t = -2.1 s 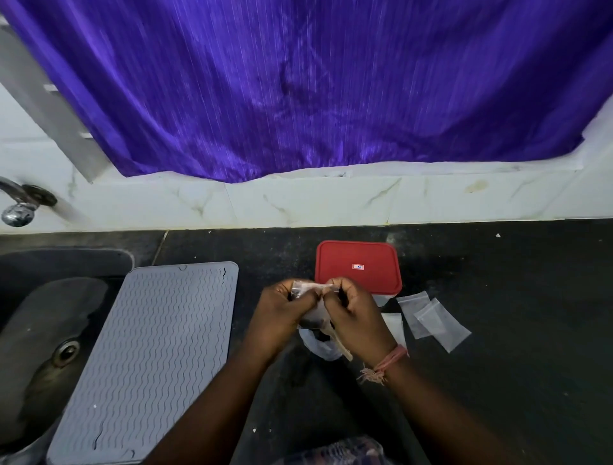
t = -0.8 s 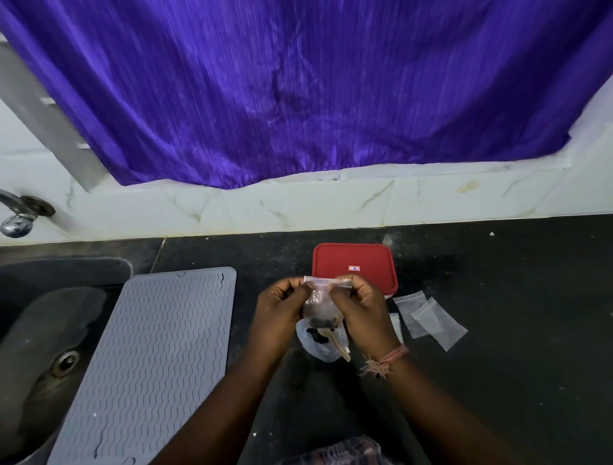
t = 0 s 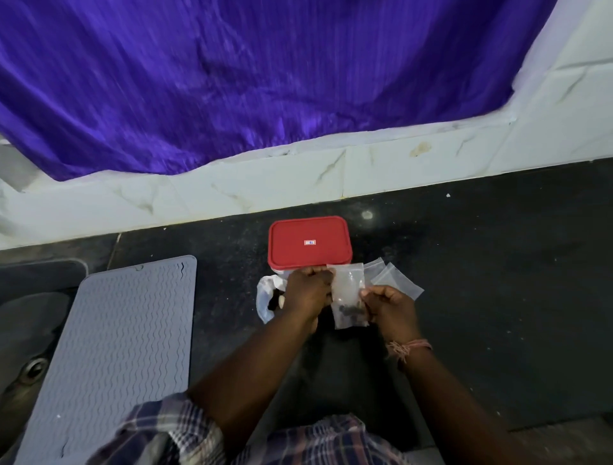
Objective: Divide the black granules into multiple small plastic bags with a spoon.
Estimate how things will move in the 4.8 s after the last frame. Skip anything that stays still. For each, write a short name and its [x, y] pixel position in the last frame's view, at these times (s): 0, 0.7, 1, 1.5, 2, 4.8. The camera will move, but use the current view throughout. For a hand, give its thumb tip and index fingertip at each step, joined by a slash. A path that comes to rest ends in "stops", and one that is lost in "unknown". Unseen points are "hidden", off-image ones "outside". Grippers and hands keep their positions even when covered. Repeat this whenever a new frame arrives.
small clear zip bag: [349, 296] [359, 316] stops
small clear zip bag: [398, 283] [398, 282] [397, 282] [353, 291] [324, 277] [247, 286]
left hand: [336, 275]/[336, 277] [348, 304]/[333, 288] [350, 301]/[351, 289] [338, 285]/[342, 286] [316, 293]/[312, 292] [265, 295]/[271, 296]
right hand: [363, 294]/[361, 294] [385, 304]/[391, 298] [404, 305]/[397, 310] [360, 317]/[355, 308] [321, 280]/[320, 283] [303, 313]/[302, 315]

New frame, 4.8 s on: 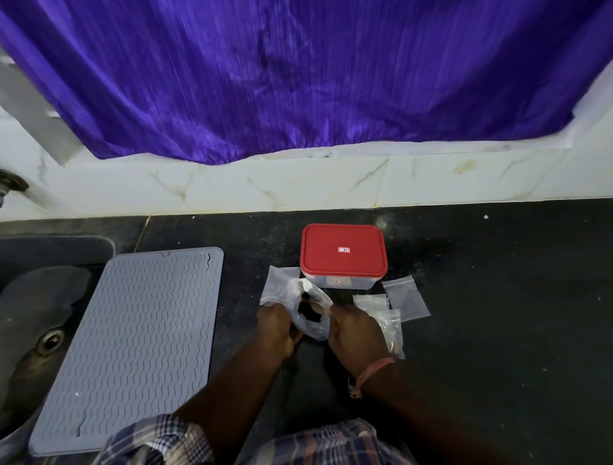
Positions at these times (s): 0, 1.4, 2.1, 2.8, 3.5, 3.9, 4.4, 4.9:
small clear zip bag: [279, 288] [268, 295] [279, 300] [276, 296] [282, 288] [275, 291] [284, 294] [277, 290]
small wooden spoon: [321, 309] [330, 309] [319, 312] [329, 308] [306, 304] [310, 303] [299, 301] [307, 288]
left hand: [294, 299]/[300, 300] [260, 295]/[265, 294] [291, 318]/[295, 320] [287, 309]/[291, 310] [278, 301]/[284, 310] [283, 309]/[288, 313] [292, 304]/[287, 300] [273, 297]/[274, 300]
right hand: [334, 322]/[333, 324] [353, 316]/[347, 324] [333, 318]/[331, 326] [350, 316]/[342, 323] [331, 307]/[321, 311] [327, 302]/[318, 308] [312, 324]/[305, 305] [328, 295]/[320, 294]

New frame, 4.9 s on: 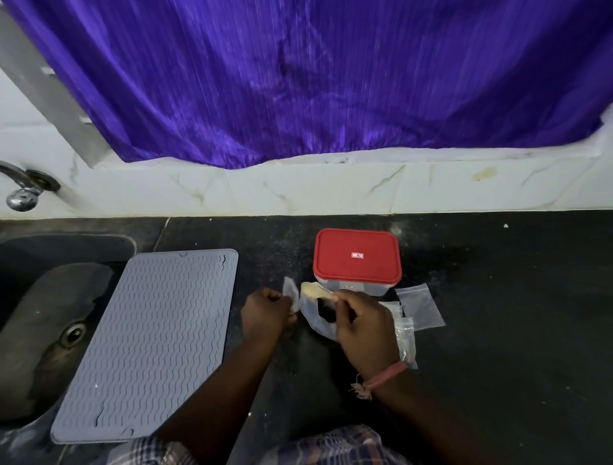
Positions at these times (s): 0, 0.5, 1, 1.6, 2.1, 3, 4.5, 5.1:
small clear zip bag: [290, 293] [299, 296] [301, 296] [294, 292] [302, 292] [296, 296] [305, 302] [303, 306]
small wooden spoon: [320, 292] [337, 312] [335, 317] [345, 314] [328, 307] [327, 295] [341, 320] [348, 320]
white plastic bag of black granules: [322, 312] [322, 312] [331, 309] [327, 313] [327, 313] [327, 313] [333, 312] [337, 311]
left hand: [286, 300]/[287, 303] [316, 314]/[322, 323] [313, 311]/[318, 311] [298, 305]/[296, 310] [301, 304]/[302, 301] [292, 296]/[293, 290] [313, 313]/[325, 309] [310, 313]/[323, 318]
right hand: [340, 300]/[332, 299] [348, 355]/[343, 336] [346, 326]/[341, 333] [368, 325]/[356, 324] [351, 313]/[341, 318] [345, 305]/[338, 305] [357, 326]/[349, 328] [365, 325]/[355, 326]

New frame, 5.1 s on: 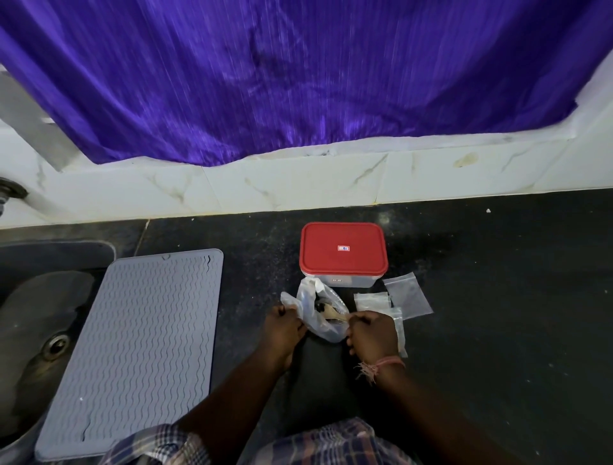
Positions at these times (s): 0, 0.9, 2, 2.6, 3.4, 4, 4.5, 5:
small clear zip bag: [290, 303] [291, 307] [296, 306] [283, 301] [323, 301] [362, 293] [373, 309] [387, 322]
small wooden spoon: [336, 314] [318, 305] [324, 297] [321, 310] [338, 313] stops
left hand: [298, 310]/[312, 313] [296, 312]/[294, 316] [289, 313]/[292, 314] [276, 295]/[281, 301] [313, 285]/[318, 285] [356, 292]/[354, 283] [370, 294]/[374, 300] [380, 294]/[378, 306]
right hand: [353, 318]/[344, 319] [339, 306]/[331, 311] [347, 305]/[338, 298] [331, 318]/[331, 321] [339, 281]/[338, 282] [379, 277]/[375, 285] [390, 296]/[384, 299] [400, 305]/[402, 309]

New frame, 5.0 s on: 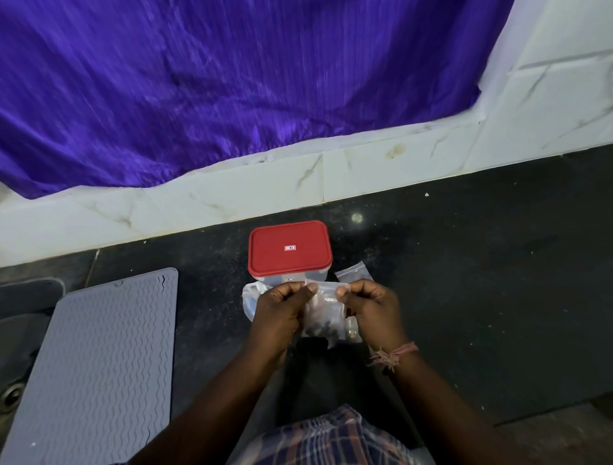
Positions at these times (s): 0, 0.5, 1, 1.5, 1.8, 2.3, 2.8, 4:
small clear zip bag: [325, 310] [340, 323] [369, 333] [363, 319] stops
small clear zip bag: [354, 274] [354, 274] [354, 274] [354, 274] [356, 279] [358, 258] [287, 315] [268, 319]
left hand: [314, 284]/[316, 296] [329, 301]/[331, 309] [350, 326]/[356, 323] [346, 314]/[344, 307] [345, 311]/[347, 304] [335, 309]/[339, 306] [278, 322]/[280, 322] [263, 325]/[266, 328]
right hand: [337, 292]/[338, 296] [345, 307]/[347, 309] [376, 332]/[376, 333] [372, 299]/[380, 297] [365, 286]/[375, 274] [358, 265]/[364, 266] [281, 329]/[281, 332] [277, 315]/[281, 316]

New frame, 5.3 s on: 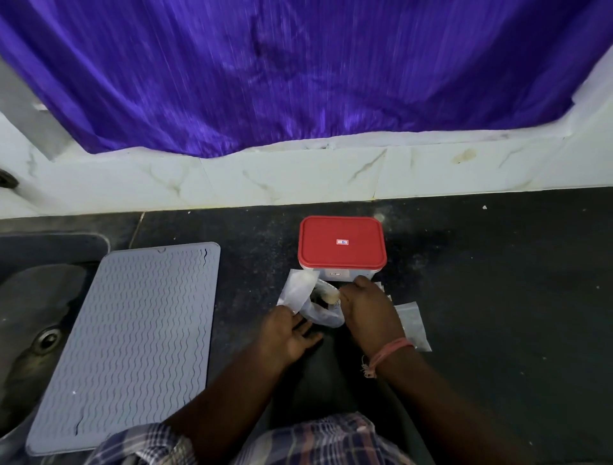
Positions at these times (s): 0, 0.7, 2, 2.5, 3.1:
small clear zip bag: [298, 290] [292, 290] [296, 285] [263, 288] [274, 281]
small wooden spoon: [331, 298] [323, 310] [329, 310] [321, 297] [306, 291]
white plastic bag of black granules: [322, 304] [315, 311] [316, 308] [301, 306] [301, 306]
left hand: [299, 306]/[308, 300] [285, 307]/[288, 300] [302, 298]/[310, 290] [251, 289]/[245, 280] [267, 290]/[268, 304]
right hand: [348, 313]/[348, 312] [337, 318]/[333, 324] [346, 316]/[342, 317] [343, 302]/[339, 305] [331, 297]/[325, 298]

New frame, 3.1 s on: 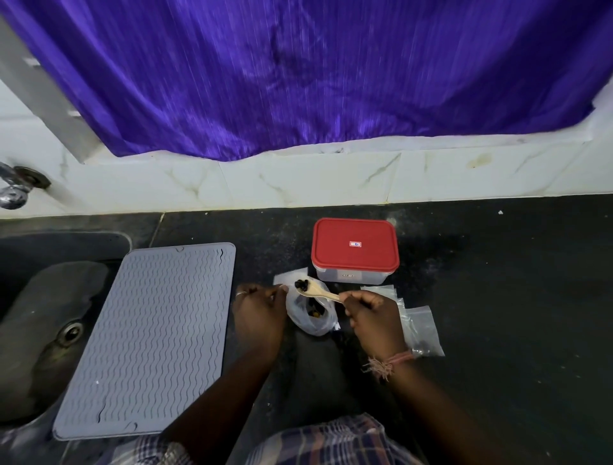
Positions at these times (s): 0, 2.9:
small clear zip bag: [288, 281] [277, 290]
small wooden spoon: [319, 291] [330, 321]
left hand: [281, 289]/[282, 303] [295, 312]/[301, 309]
right hand: [344, 297]/[339, 298] [345, 331]/[346, 330]

